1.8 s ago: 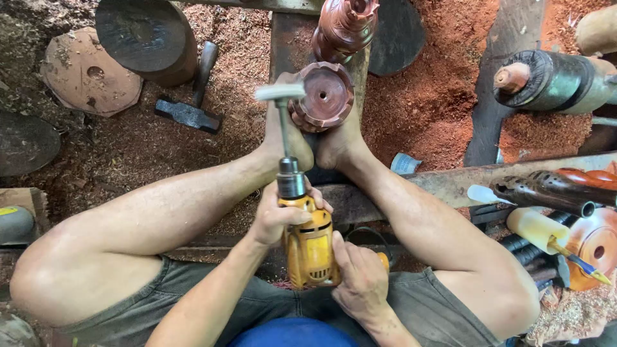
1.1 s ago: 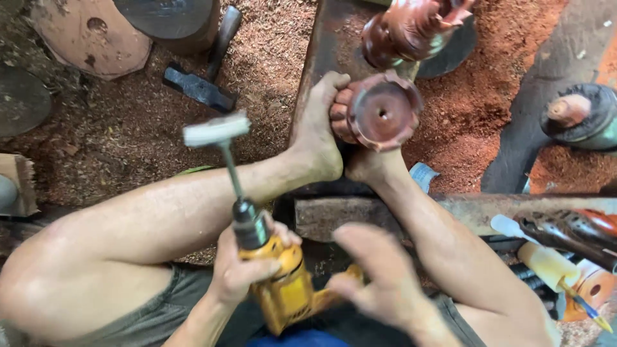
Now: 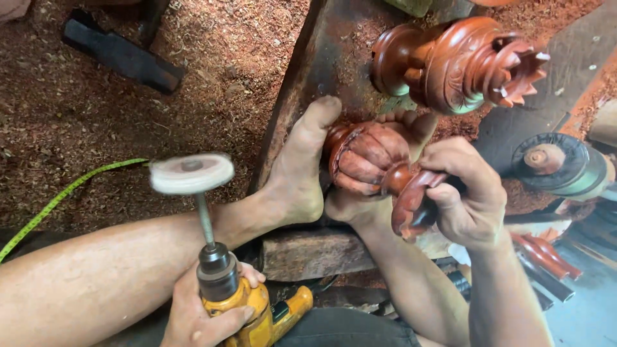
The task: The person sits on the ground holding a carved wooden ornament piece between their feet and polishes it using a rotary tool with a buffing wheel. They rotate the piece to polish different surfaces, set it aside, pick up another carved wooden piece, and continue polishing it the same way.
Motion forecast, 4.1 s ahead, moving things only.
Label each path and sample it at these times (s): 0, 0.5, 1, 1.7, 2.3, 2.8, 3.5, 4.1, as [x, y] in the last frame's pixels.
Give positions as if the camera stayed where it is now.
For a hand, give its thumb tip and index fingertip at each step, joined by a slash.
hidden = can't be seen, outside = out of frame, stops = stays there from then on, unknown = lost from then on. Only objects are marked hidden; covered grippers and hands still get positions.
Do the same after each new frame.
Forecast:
yellow electric drill with buffing wheel: [234, 308] [231, 306] [244, 293] [345, 324] outside outside outside outside
carved wooden piece with ribbed bulb and notched rim: [382, 169] [382, 182] [387, 192] [400, 166] stops
left hand: [244, 312]/[244, 278] [241, 308]/[234, 265] [249, 296]/[245, 256] [387, 340]/[377, 300] outside/[373, 319] outside/[370, 326] outside/[370, 321] outside/[343, 318]
right hand: [430, 195]/[429, 163] [457, 176]/[436, 161] [447, 206]/[438, 185] [402, 143]/[380, 125] [452, 151]/[407, 149] [446, 149]/[400, 132] [438, 145]/[391, 139] [410, 143]/[376, 138]

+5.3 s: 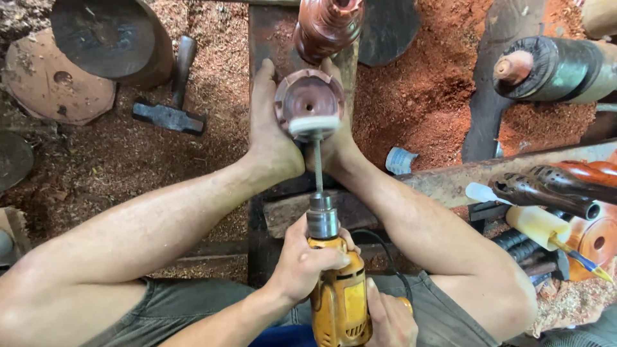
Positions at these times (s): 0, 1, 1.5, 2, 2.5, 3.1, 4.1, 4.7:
yellow electric drill with buffing wheel: [335, 265] [316, 258] [297, 245] [310, 256] [291, 249] [303, 270] [286, 224] [291, 225]
left hand: [342, 256]/[337, 231] [326, 249]/[321, 224] [309, 232]/[303, 205] [322, 246]/[314, 224] [297, 240]/[293, 210] [304, 266]/[303, 238] [280, 225]/[287, 204] [283, 222]/[290, 200]
right hand: [332, 76]/[302, 72] [333, 72]/[291, 82] [324, 77]/[285, 86] [302, 134]/[296, 123] [308, 293]/[330, 257] [320, 308]/[342, 278] [325, 260]/[317, 221] [321, 261]/[320, 219]

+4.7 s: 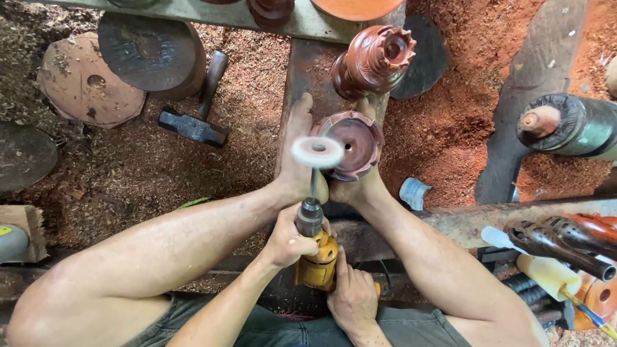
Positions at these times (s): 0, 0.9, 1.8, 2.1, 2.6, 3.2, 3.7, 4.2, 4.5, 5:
yellow electric drill with buffing wheel: [316, 249] [317, 257] [317, 259] [291, 266] [287, 279] [308, 270] [315, 253] [313, 251] stops
left hand: [312, 247]/[320, 226] [311, 255]/[320, 231] [306, 253]/[316, 229] [282, 259]/[294, 235] [277, 266]/[287, 241] [298, 264]/[306, 239] [313, 244]/[320, 226] stops
right hand: [340, 287]/[344, 246] [344, 301]/[346, 257] [344, 317]/[346, 263] [381, 219]/[403, 185] [365, 151]/[351, 121] [370, 204]/[401, 164] [335, 306]/[344, 257] [333, 301]/[343, 254] stops

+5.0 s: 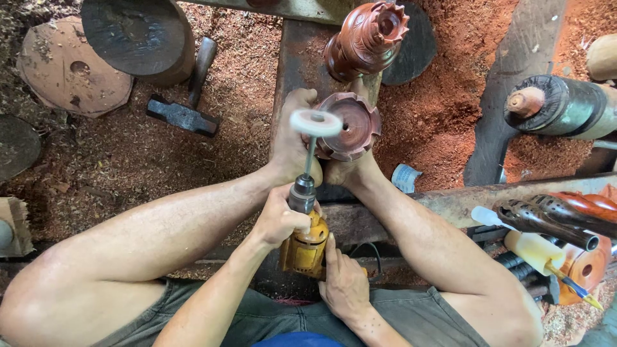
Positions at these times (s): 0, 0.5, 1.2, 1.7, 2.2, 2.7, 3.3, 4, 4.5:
yellow electric drill with buffing wheel: [304, 231] [297, 226] [293, 232] [275, 248] [297, 260] [315, 237] [311, 231] [308, 228] [338, 279]
left hand: [306, 223]/[313, 206] [294, 218]/[302, 199] [286, 224]/[297, 207] [260, 241]/[272, 218] [291, 250]/[300, 228] [313, 228]/[320, 209] [310, 221]/[317, 204] [304, 218]/[311, 201] [340, 272]/[348, 248]
right hand: [327, 279]/[334, 234] [323, 273]/[326, 226] [313, 285]/[334, 225] [351, 148]/[364, 113] [364, 131]/[377, 91] [338, 285]/[346, 240] [339, 111]/[322, 120] [352, 93]/[315, 101] [338, 105]/[322, 109]

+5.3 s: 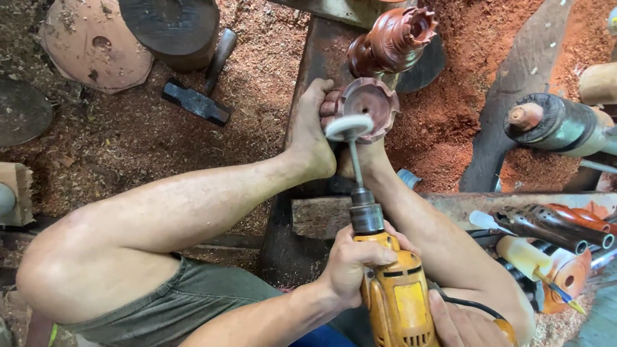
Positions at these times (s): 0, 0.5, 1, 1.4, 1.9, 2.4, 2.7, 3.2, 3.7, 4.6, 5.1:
yellow electric drill with buffing wheel: [388, 265] [325, 283] [289, 299] [306, 295] [357, 260] [377, 259] [372, 259] [341, 266] [270, 292] [361, 252] [360, 256]
carved wooden piece with ribbed bulb and notched rim: [362, 110] [362, 110] [359, 122] [371, 120] [363, 109] stops
left hand: [387, 254]/[392, 235] [323, 277]/[334, 257] [286, 292]/[295, 268] [305, 286]/[315, 267] [361, 245]/[360, 224] [379, 242]/[376, 217] [373, 243]/[373, 219] [341, 248]/[343, 222] [268, 277]/[271, 246] [361, 235]/[362, 215] [360, 239]/[364, 211]
right hand: [351, 105]/[338, 99] [387, 101]/[357, 103] [372, 109]/[372, 99] [387, 143]/[383, 118] [360, 108]/[351, 112] [355, 112]/[344, 109] [357, 105]/[333, 109] [380, 288]/[359, 262] [376, 107]/[371, 95] [348, 109]/[337, 102] [366, 100]/[342, 102]

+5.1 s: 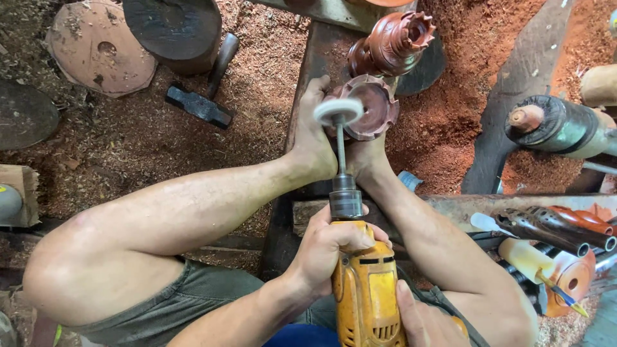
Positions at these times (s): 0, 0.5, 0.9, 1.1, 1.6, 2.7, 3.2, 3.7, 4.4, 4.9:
yellow electric drill with buffing wheel: [361, 254] [352, 257] [295, 280] [275, 303] [293, 292] [360, 272] [317, 281] [273, 283] [259, 273] [264, 266]
carved wooden piece with ribbed bulb and notched rim: [363, 108] [363, 108] [363, 108] [357, 119] [355, 126] [356, 115] [356, 115] [364, 117] [427, 293] [403, 307]
left hand: [360, 236]/[364, 209] [354, 240]/[360, 210] [290, 269]/[299, 231] [271, 291]/[282, 251] [290, 278]/[296, 243] [357, 254]/[360, 225] [315, 274]/[324, 245] [277, 270]/[285, 263] [261, 266]/[267, 255] [266, 253]/[273, 247]
right hand: [365, 101]/[341, 104] [369, 99]/[341, 101] [384, 111]/[371, 107] [379, 99]/[373, 86] [367, 142]/[364, 123] [361, 105]/[335, 106] [369, 342]/[357, 297] [380, 112]/[376, 101] [481, 317]/[471, 341] [457, 330]/[440, 334]

